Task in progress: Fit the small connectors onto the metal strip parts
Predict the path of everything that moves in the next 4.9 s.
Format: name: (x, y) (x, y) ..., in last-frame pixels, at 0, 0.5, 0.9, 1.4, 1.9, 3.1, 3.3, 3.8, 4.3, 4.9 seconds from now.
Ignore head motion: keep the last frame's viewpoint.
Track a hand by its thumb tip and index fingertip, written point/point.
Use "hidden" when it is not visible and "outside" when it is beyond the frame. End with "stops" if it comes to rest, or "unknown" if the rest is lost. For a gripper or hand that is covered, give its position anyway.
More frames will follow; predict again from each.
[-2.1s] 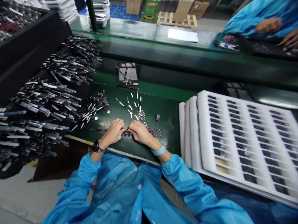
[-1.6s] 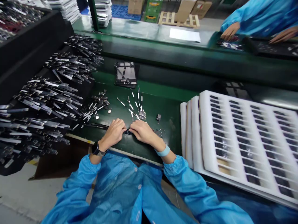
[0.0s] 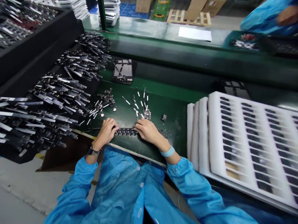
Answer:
black flex-cable carrier frame: (125, 131) (122, 132) (123, 132) (126, 130) (133, 127) (129, 130) (128, 127) (122, 123) (119, 130) (124, 133)
left hand: (117, 127)/(116, 129) (119, 127)/(118, 129) (119, 127)/(119, 130) (124, 126)/(125, 126) (132, 124)/(133, 125) (138, 124)/(134, 127) (134, 119)/(131, 122) (124, 110)/(124, 113) (110, 116)/(110, 108) (109, 126)/(106, 125)
right hand: (133, 128)/(136, 131) (126, 127)/(128, 131) (127, 127)/(128, 132) (127, 125)/(129, 129) (138, 126)/(142, 130) (136, 126)/(138, 131) (134, 126)/(137, 130) (135, 121)/(133, 119) (147, 111)/(143, 107) (144, 112)/(141, 118)

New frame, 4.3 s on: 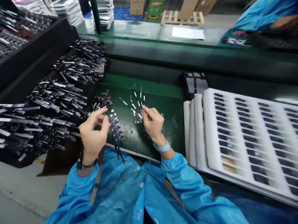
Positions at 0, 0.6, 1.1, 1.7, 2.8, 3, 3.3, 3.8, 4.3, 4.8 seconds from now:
black flex-cable carrier frame: (116, 131) (122, 134) hidden hidden hidden hidden hidden hidden hidden hidden
bunch of silver flex strips with connectors: hidden hidden (127, 121) (127, 121) (127, 121) (127, 121) (127, 121) (127, 121) (122, 122) (123, 127)
thin flex cable with white label: hidden hidden hidden hidden (164, 100) (191, 81) (190, 66) (171, 72) (150, 79) (150, 79)
left hand: (106, 117)/(106, 110) (107, 127)/(105, 126) (107, 119)/(107, 121) (101, 122)/(101, 124) (168, 95)/(172, 99) (187, 82)/(184, 83) (188, 80)/(183, 80) (171, 81)/(169, 79) (117, 122)/(117, 118) (113, 127)/(114, 124)
right hand: (143, 111)/(140, 107) (141, 112)/(139, 118) (119, 105)/(117, 105) (111, 105)/(110, 102) (169, 97)/(165, 102) (181, 106)/(175, 107) (182, 117)/(179, 116) (170, 119)/(169, 118) (132, 116)/(130, 116) (124, 123)/(125, 125)

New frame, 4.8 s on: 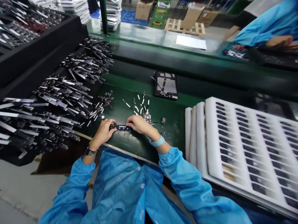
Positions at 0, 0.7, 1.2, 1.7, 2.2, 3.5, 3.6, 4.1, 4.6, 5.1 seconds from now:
bunch of silver flex strips with connectors: (122, 128) (121, 131) (123, 133) (125, 135) (126, 136) (126, 119) (127, 116) (129, 116) (127, 119) (127, 122)
left hand: (115, 128)/(116, 125) (115, 127)/(113, 130) (121, 128)/(120, 131) (124, 132)/(122, 133) (125, 132)/(124, 133) (126, 117)/(127, 123) (128, 114)/(128, 121) (129, 112)/(129, 121) (132, 108)/(128, 120) (131, 107)/(128, 119)
right hand: (127, 125)/(127, 127) (125, 127)/(126, 129) (127, 130)/(128, 132) (127, 131)/(129, 133) (129, 130)/(130, 133) (130, 115)/(133, 121) (132, 113)/(135, 120) (137, 115)/(138, 122) (135, 116)/(137, 124) (135, 115)/(135, 124)

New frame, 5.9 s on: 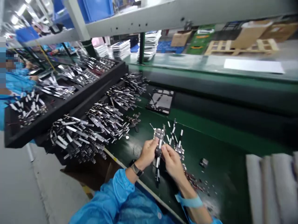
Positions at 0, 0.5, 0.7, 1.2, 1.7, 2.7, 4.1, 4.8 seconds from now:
bunch of silver flex strips with connectors: (159, 148) (159, 149) (163, 149) (165, 148) (166, 147) (164, 146) (164, 152) (163, 154)
left hand: (158, 138)/(158, 148) (158, 139)/(155, 151) (157, 142)/(153, 149) (156, 134)/(158, 143) (163, 134)/(163, 140) (168, 135)/(164, 140) (166, 139)/(162, 145) (169, 142)/(166, 146)
right hand: (162, 147)/(163, 156) (161, 145)/(162, 153) (164, 145)/(166, 153) (166, 147)/(170, 155) (167, 151)/(167, 156) (169, 149)/(169, 158) (172, 146)/(171, 155) (173, 146)/(172, 153)

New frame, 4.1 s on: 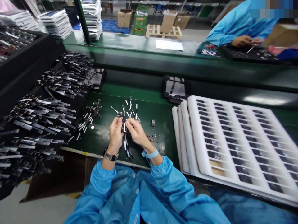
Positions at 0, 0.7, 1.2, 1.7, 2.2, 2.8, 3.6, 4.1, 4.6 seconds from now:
bunch of silver flex strips with connectors: (124, 129) (124, 131) (117, 135) (111, 134) (117, 132) (116, 136) (112, 133) stops
left hand: (121, 118)/(121, 124) (124, 119)/(124, 124) (119, 120)/(117, 126) (113, 115)/(114, 123) (123, 123)/(121, 131) (121, 120)/(120, 129) (100, 172)/(103, 171) (75, 169)/(77, 167) (86, 121)/(85, 122)
right hand: (125, 122)/(129, 129) (126, 121)/(129, 127) (128, 117)/(131, 124) (124, 122)/(128, 129) (125, 123)/(128, 130) (134, 116)/(137, 123) (102, 153)/(103, 154) (136, 123)/(136, 128) (139, 120)/(138, 125)

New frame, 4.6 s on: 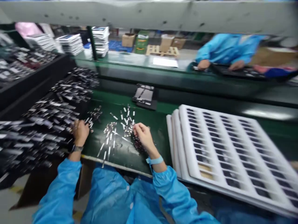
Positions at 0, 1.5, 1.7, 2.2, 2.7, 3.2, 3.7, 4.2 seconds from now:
bunch of silver flex strips with connectors: (109, 137) (109, 137) (109, 137) (109, 137) (110, 130) (110, 128) (111, 128) (115, 128)
small dark flex cable: hidden (135, 93) (131, 95) (125, 96) stops
pile of tiny red connectors: (139, 144) (139, 144) (139, 144) (139, 144) (139, 144) (140, 138) (145, 149) (145, 148)
left hand: (88, 124)/(87, 124) (140, 92)/(141, 91) (129, 95)/(131, 94) (127, 113)/(127, 113) (119, 144)/(119, 135) (119, 132)/(109, 127) (110, 133)/(113, 125) (113, 122)/(114, 119)
right hand: (135, 124)/(134, 129) (145, 119)/(141, 125) (145, 118)/(141, 124) (163, 120)/(162, 123) (149, 128)/(151, 126) (137, 137)/(140, 136) (143, 146)/(144, 146) (141, 138)/(142, 140)

